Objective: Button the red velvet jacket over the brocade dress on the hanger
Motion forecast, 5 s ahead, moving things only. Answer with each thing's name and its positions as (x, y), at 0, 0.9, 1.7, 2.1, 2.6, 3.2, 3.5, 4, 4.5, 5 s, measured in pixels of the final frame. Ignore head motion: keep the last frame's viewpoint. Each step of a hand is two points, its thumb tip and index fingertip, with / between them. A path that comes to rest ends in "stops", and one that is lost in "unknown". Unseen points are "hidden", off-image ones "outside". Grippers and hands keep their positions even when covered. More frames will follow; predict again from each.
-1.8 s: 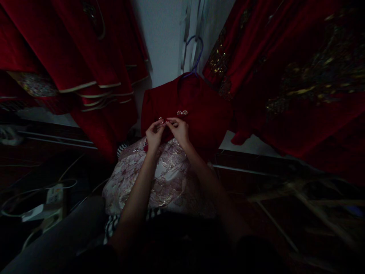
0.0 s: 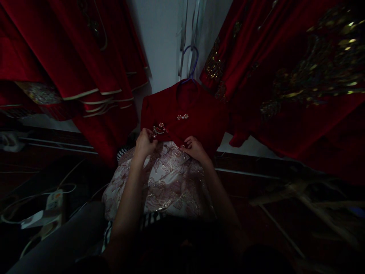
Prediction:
left hand: (155, 140)/(153, 133) (166, 146)/(165, 142) (174, 145)/(173, 142) (172, 145)/(171, 141) (173, 144)/(172, 143) (175, 144)/(171, 143) (174, 144)/(172, 143) (173, 145)/(173, 144) (169, 143)/(168, 143) (175, 146)/(172, 144)
right hand: (181, 148)/(184, 142) (188, 143)/(188, 141) (177, 142)/(177, 140) (179, 141)/(179, 139) (176, 142)/(175, 140) (176, 142)/(175, 139) (177, 142)/(176, 139) (177, 141)/(176, 138) (189, 135)/(187, 133) (177, 146)/(177, 143)

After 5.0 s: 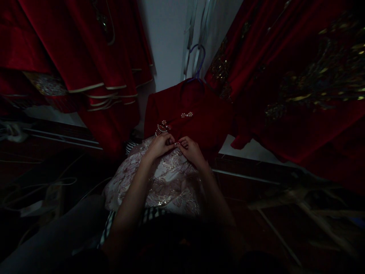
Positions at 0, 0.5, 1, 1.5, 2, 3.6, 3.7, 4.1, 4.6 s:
red velvet jacket: (189, 117) (190, 118) (190, 117) (190, 117) (192, 118) hidden (143, 140) stops
pink brocade dress: (164, 177) (164, 177) (164, 177) (164, 177) (164, 177) (174, 166) stops
left hand: (176, 145)/(174, 143) (173, 134)/(171, 132) (169, 128)/(168, 127) (187, 120)/(187, 116) (188, 115)/(189, 116) unknown
right hand: (179, 145)/(179, 142) (181, 147)/(182, 145) (184, 151)/(182, 149) (191, 157)/(190, 155) (199, 146)/(197, 144) (225, 105)/(227, 114) (225, 105)/(225, 112) (228, 106)/(225, 106) (237, 106)/(233, 107)

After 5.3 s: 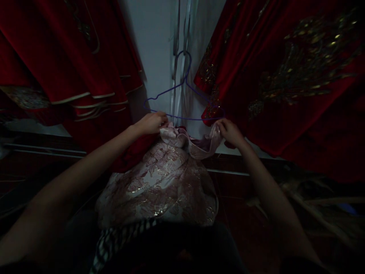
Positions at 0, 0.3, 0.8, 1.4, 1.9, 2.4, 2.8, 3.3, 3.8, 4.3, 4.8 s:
red velvet jacket: (132, 155) (132, 155) (132, 155) (132, 155) (132, 155) (132, 155) (132, 155) (132, 155) (129, 151) (128, 126) (156, 124)
left hand: (168, 125)/(167, 125) (180, 127)/(178, 129) (177, 131)/(176, 133) (164, 109)/(166, 111) (139, 116)/(139, 116) (137, 116)/(138, 115) (136, 116)/(138, 116) (149, 101)/(149, 101) (138, 133)/(135, 132) (142, 94)/(141, 94) (163, 91)/(162, 97)
right hand: (217, 123)/(215, 125) (231, 112)/(227, 113) (236, 110)/(233, 111) (223, 99)/(220, 98) (225, 97)/(224, 92) (225, 98)/(226, 91) (224, 97)/(225, 91) (220, 100)/(220, 95) (218, 101)/(219, 96) (218, 102)/(218, 97) (199, 107)/(200, 112)

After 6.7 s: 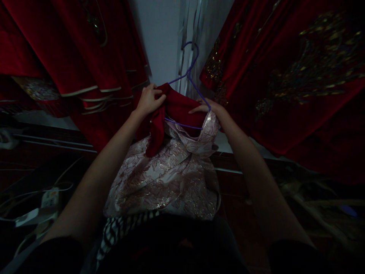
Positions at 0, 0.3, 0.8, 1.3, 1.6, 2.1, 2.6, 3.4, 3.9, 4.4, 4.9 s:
red velvet jacket: (170, 113) (177, 107) (183, 109) (188, 112) (184, 108) (185, 105) (188, 116) stops
left hand: (164, 96)/(164, 98) (165, 97)/(164, 100) (172, 103)/(169, 104) (175, 103)/(170, 104) (173, 111)/(169, 107) (147, 106)/(144, 102) (178, 123)/(179, 117) (179, 124)/(179, 121) (183, 123)/(183, 121) stops
right hand: (189, 109)/(193, 105) (216, 89)/(218, 88) (220, 115)/(228, 109) (182, 115)/(185, 117) (200, 111)/(205, 107) (202, 115)/(202, 114) (183, 120)/(186, 116) (185, 120)/(187, 117) (185, 121)/(187, 117) (185, 123)/(187, 118) (186, 129)/(195, 116)

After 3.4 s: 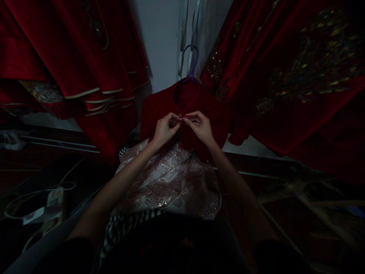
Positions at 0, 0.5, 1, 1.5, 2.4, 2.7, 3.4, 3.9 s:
left hand: (180, 124)/(180, 121) (183, 123)/(183, 121) (183, 124)/(184, 123) (184, 122)/(184, 121) (165, 130)/(161, 130) (179, 144)/(187, 136) (162, 135)/(162, 128) (163, 131)/(164, 126)
right hand: (185, 120)/(187, 117) (185, 121)/(187, 116) (185, 123)/(188, 118) (186, 128)/(195, 115) (196, 137)/(200, 133) (202, 137)/(205, 129) (177, 140)/(177, 131) (167, 131)/(170, 123)

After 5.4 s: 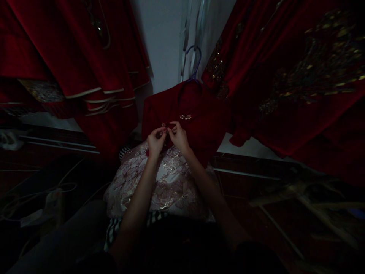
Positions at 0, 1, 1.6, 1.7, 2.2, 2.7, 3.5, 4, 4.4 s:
left hand: (166, 132)/(165, 128) (166, 133)/(165, 130) (165, 130)/(165, 129) (165, 130)/(165, 129) (168, 134)/(165, 131) (169, 148)/(166, 143) (177, 141)/(172, 137) (175, 146)/(174, 145) (177, 146)/(174, 146)
right hand: (169, 129)/(170, 124) (168, 129)/(168, 123) (168, 129)/(168, 124) (168, 129)/(168, 124) (173, 143)/(176, 134) (189, 149)/(190, 146) (185, 142)/(186, 134) (180, 144)/(178, 138) (180, 142)/(181, 138)

